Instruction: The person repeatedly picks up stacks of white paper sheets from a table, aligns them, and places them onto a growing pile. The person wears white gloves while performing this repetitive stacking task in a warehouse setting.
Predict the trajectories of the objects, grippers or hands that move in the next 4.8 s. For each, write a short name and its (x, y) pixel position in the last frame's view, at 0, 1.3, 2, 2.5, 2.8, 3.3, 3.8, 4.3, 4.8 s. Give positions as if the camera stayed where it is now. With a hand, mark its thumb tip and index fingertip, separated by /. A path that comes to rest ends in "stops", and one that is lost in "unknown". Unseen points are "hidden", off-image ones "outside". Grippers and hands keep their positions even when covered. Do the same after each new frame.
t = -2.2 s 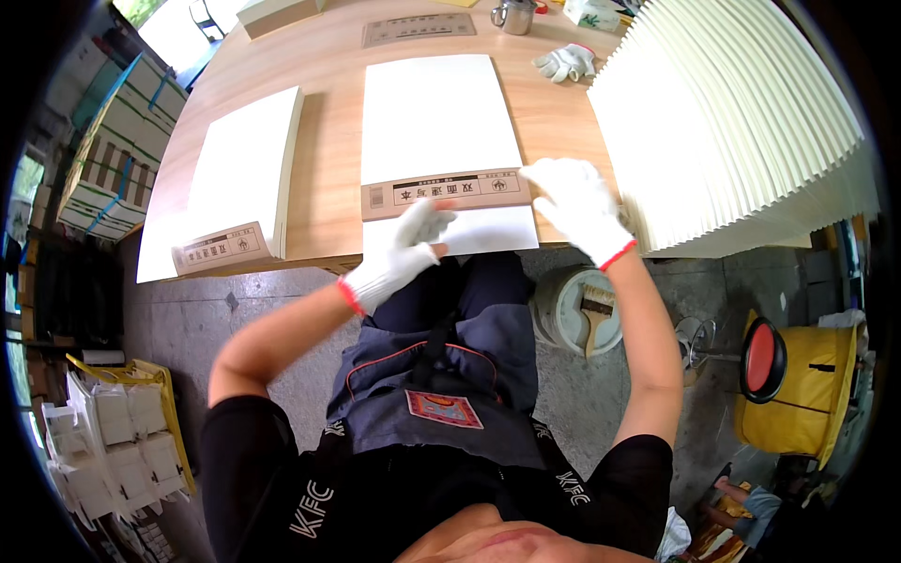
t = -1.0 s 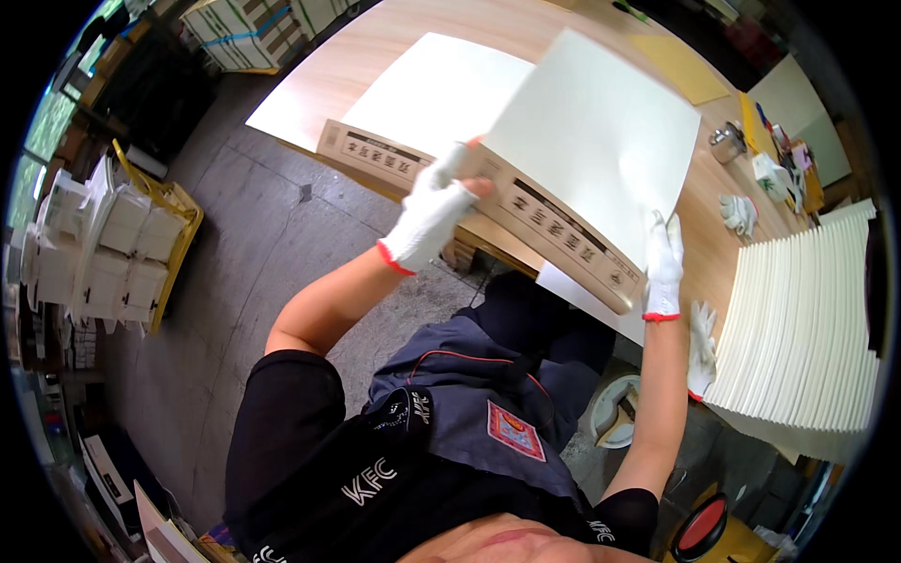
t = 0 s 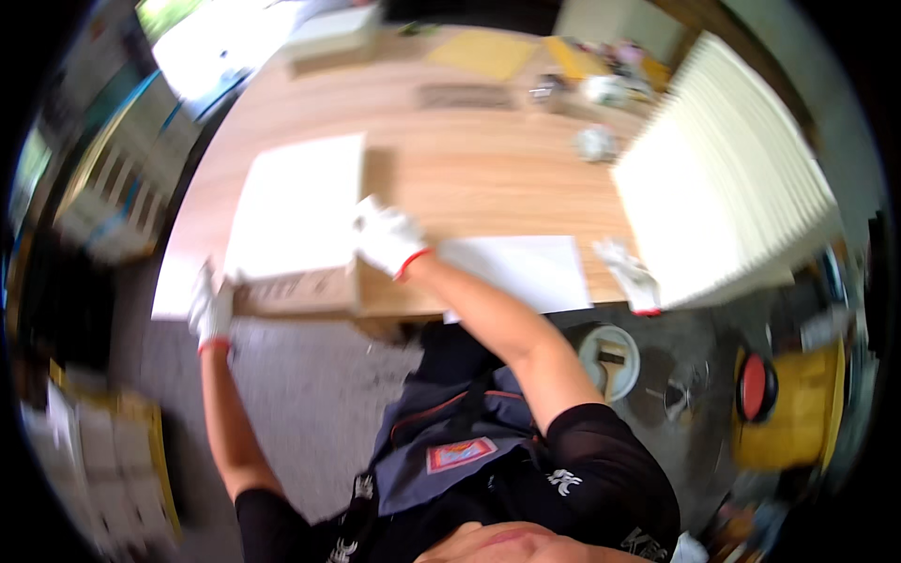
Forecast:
white sketch pad: hidden (808, 150) (809, 138) (645, 67) (513, 202) (501, 207) stops
left hand: (225, 279)/(205, 259) (783, 133)/(790, 128) (811, 112)/(803, 118) (573, 64)/(573, 66) (431, 218)/(436, 197) (440, 273)/(413, 238) (442, 305)/(424, 270) stops
right hand: (349, 226)/(361, 220) (556, 314)/(553, 304) (555, 334)/(553, 326) (636, 268)/(617, 255) (592, 205)/(573, 227) (565, 245)/(583, 226) (557, 282)/(579, 249) stops

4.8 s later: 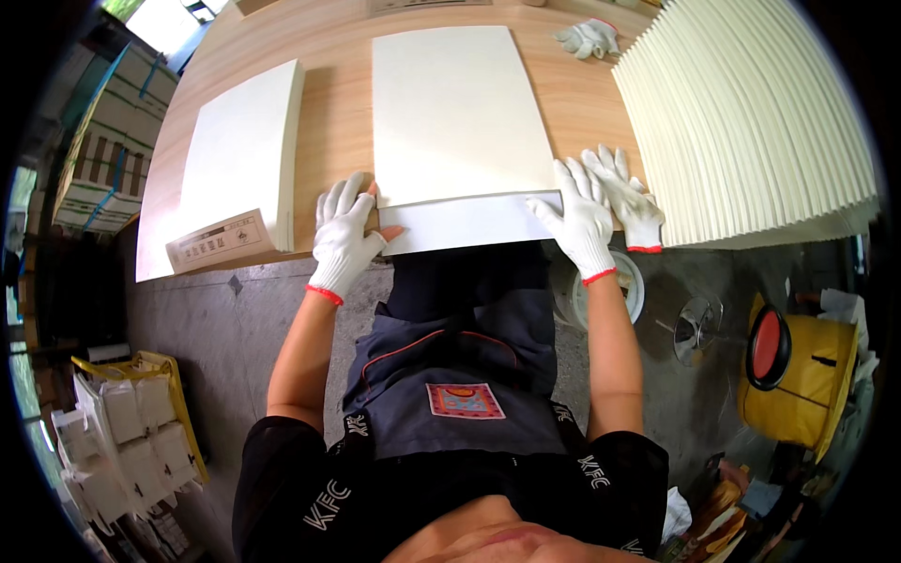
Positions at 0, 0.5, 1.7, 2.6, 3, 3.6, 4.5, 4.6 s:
white sketch pad: (458, 113) (455, 106) (455, 106) (455, 106) (455, 106) (455, 106) (434, 107) (431, 111)
loose white glove with red cuff: (629, 201) (629, 201) (629, 201) (404, 201) (361, 203) (615, 175) (608, 184) (608, 184)
left hand: (394, 230)/(369, 198) (414, 248)/(402, 185) (406, 176)/(450, 139) (430, 163)/(495, 174) (414, 164)/(497, 181) (477, 226)/(522, 205) (383, 169)/(383, 156) (374, 174)/(366, 160)
right hand: (532, 204)/(563, 163) (533, 203)/(565, 163) (510, 162)/(526, 163) (421, 203)/(421, 201) (351, 225)/(340, 208) (570, 177)/(574, 152) (541, 97)/(530, 110) (537, 106)/(527, 110)

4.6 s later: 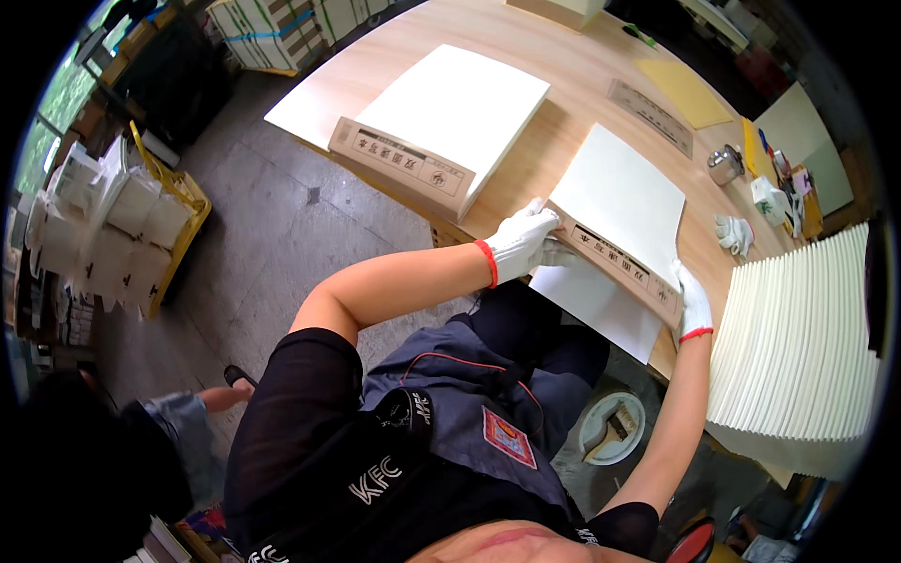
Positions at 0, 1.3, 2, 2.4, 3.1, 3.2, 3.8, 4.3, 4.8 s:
white sketch pad: (621, 211) (477, 114) stops
left hand: (559, 222)/(550, 204) (386, 108)/(390, 62) unknown
right hand: (678, 260)/(666, 256) (504, 151)/(514, 151) (596, 308)/(601, 297) (604, 336)/(607, 327) (600, 359)/(597, 352) (612, 361)/(610, 349) (672, 282)/(659, 291) (633, 328)/(665, 315) (630, 327)/(666, 313)

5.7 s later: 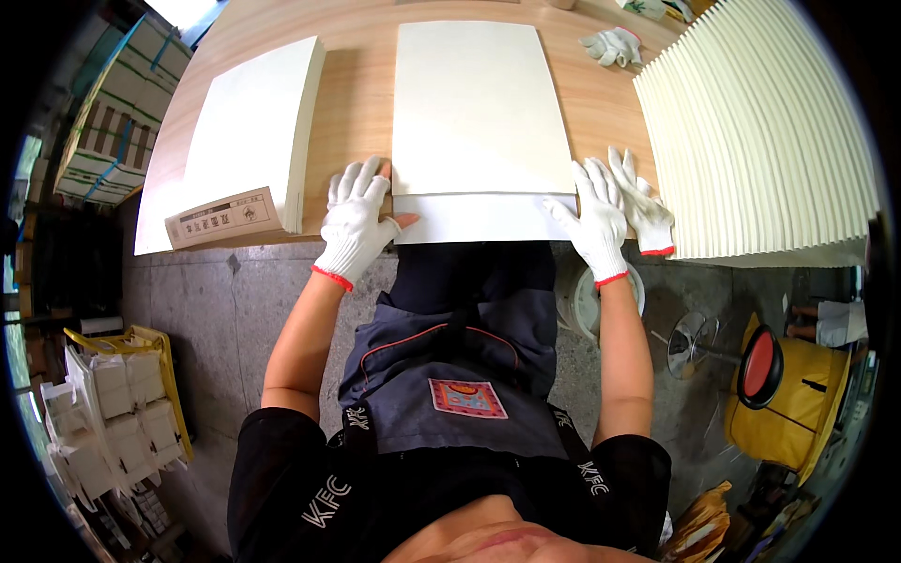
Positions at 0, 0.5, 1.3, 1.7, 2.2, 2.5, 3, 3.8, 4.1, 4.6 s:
white sketch pad: (479, 107) (477, 99) (477, 99) (477, 99) (477, 99) (477, 99) (477, 99) (468, 97) (408, 120) (224, 158)
loose white glove with red cuff: (643, 207) (643, 207) (643, 207) (627, 195) (385, 192) (483, 186) (640, 199) (643, 206) stops
left hand: (406, 218)/(388, 176) (429, 230)/(439, 186) (424, 179)/(464, 152) (429, 167)/(511, 175) (440, 164)/(518, 178) (435, 167)/(503, 175) (472, 227)/(492, 193) (402, 161)/(409, 157) (339, 203)/(329, 172) (183, 211)/(182, 208)
right hand: (548, 203)/(580, 166) (554, 192)/(570, 162) (520, 165)/(536, 165) (602, 194)/(596, 174) (383, 201)/(381, 176) (473, 193)/(471, 172) (575, 186)/(576, 158) (564, 101)/(551, 115) (528, 117)/(519, 105) (300, 117)/(326, 120)

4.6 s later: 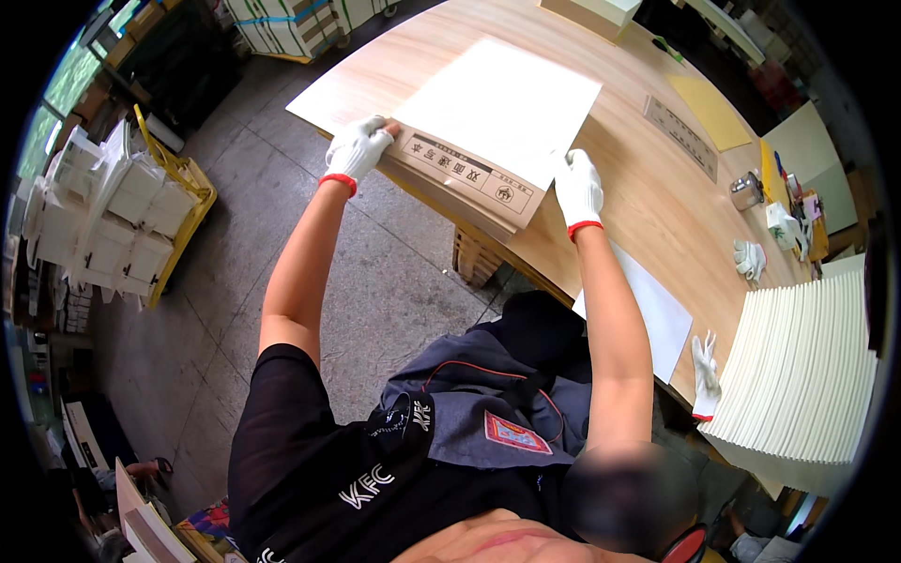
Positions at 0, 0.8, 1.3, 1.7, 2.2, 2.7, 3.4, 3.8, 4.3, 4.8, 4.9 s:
white sketch pad: (493, 127) (588, 155) stops
left hand: (396, 123)/(387, 118) (527, 126)/(555, 81) unknown
right hand: (554, 151)/(564, 168) (550, 193)/(561, 190) (623, 322)/(626, 314) (636, 350)/(635, 341) (637, 359)/(637, 349) (629, 376)/(624, 370) (696, 304)/(683, 306) (690, 305)/(698, 305) (659, 350)/(684, 337) stops

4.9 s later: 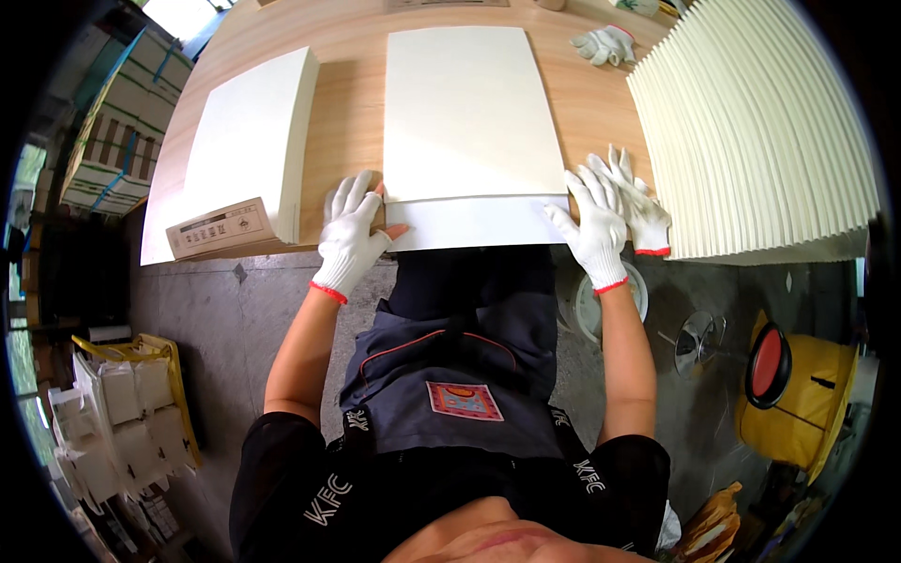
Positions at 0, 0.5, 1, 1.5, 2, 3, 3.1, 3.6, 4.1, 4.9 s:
white sketch pad: (469, 113) (467, 105) (467, 105) (467, 105) (467, 105) (467, 105) (467, 105) (466, 108) (450, 103) (242, 157)
loose white glove with red cuff: (639, 204) (639, 204) (639, 204) (639, 204) (547, 183) (616, 189) (661, 197) (609, 249) stops
left hand: (398, 230)/(377, 189) (419, 240)/(424, 190) (422, 177)/(408, 169) (420, 175)/(494, 172) (424, 174)/(496, 172) (456, 174)/(498, 169) (462, 201)/(501, 184) (388, 184)/(396, 181) (369, 154)/(360, 142) (188, 223)/(189, 217)
right hand: (550, 208)/(573, 174) (557, 203)/(577, 169) (520, 164)/(539, 152) (519, 164)/(535, 160) (519, 193)/(533, 175) (590, 169)/(593, 152) (600, 171)/(601, 146) (555, 183)/(548, 171) (537, 107)/(524, 112) (287, 151)/(316, 149)

